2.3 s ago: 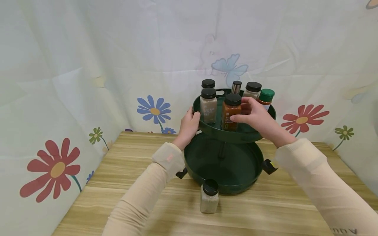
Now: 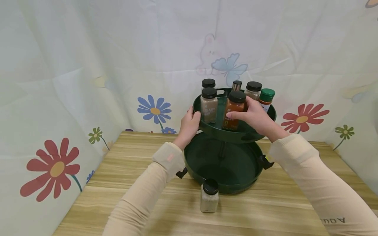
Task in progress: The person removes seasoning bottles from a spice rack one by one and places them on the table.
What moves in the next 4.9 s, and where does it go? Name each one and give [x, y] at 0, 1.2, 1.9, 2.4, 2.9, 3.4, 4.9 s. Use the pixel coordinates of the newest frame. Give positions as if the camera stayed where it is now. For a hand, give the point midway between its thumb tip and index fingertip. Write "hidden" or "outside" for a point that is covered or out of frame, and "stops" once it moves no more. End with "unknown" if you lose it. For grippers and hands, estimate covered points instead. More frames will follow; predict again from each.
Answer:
orange spice jar with black lid: [234, 110] [239, 105] [240, 114] [240, 125] [242, 137] [242, 151] [239, 179]
right hand: [231, 107] [236, 100] [236, 109] [238, 122] [239, 133] [239, 147] [235, 174]

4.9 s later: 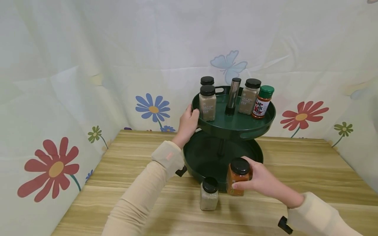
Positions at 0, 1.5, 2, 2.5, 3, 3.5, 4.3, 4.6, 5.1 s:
orange spice jar with black lid: [238, 177] [231, 195] [230, 197] stops
right hand: [234, 173] [228, 192] stops

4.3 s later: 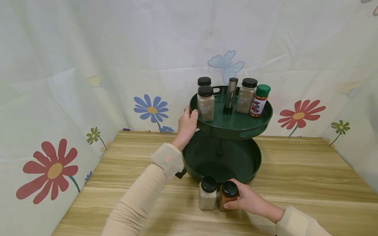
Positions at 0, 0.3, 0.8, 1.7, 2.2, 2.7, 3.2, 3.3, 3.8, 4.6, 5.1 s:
beige spice jar with black lid: [206, 104] [206, 104] [206, 104] [206, 104] [206, 104] [206, 104] [206, 104] [206, 104] [206, 104] [216, 115] [217, 114]
left hand: [195, 106] [199, 109] [196, 108] [198, 112] [200, 116] [200, 118] [203, 122] [204, 123] [199, 120] [197, 111] [197, 111]
right hand: [225, 194] [225, 194] [225, 193] [225, 191] [227, 184] [229, 174] [230, 155] [230, 151] [232, 125] [227, 107] [221, 110]

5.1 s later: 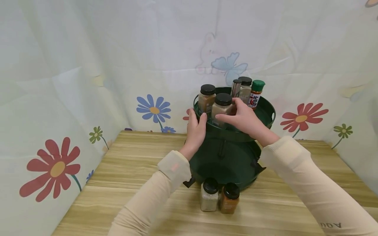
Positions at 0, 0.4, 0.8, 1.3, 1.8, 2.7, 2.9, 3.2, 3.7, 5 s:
beige spice jar with black lid: [221, 110] [221, 110] [222, 111] [224, 110] [227, 109] [233, 109] [236, 107] [238, 109] [244, 117] [251, 147]
right hand: [224, 110] [223, 115] [224, 115] [226, 113] [229, 110] [235, 108] [237, 106] [239, 107] [245, 113] [252, 146]

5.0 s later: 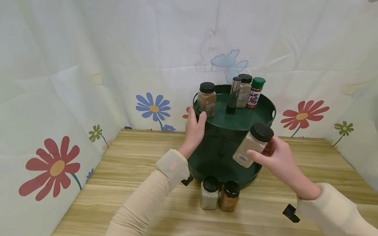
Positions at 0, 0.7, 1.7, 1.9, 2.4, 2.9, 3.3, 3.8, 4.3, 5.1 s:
beige spice jar with black lid: [253, 146] [256, 162] [254, 181] [254, 183] [252, 187] [251, 190] stops
right hand: [253, 144] [255, 160] [254, 179] [253, 181] [251, 184] [249, 187] [248, 189] stops

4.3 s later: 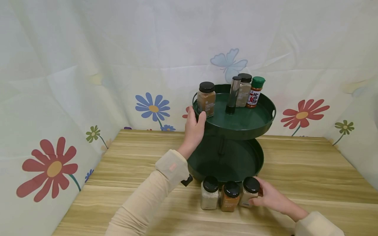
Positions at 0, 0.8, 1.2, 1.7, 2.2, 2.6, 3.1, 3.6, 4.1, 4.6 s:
right hand: [247, 190] [247, 188] [248, 185] [250, 182] [251, 179] [252, 175] [256, 169] [255, 169] [256, 168] [256, 166]

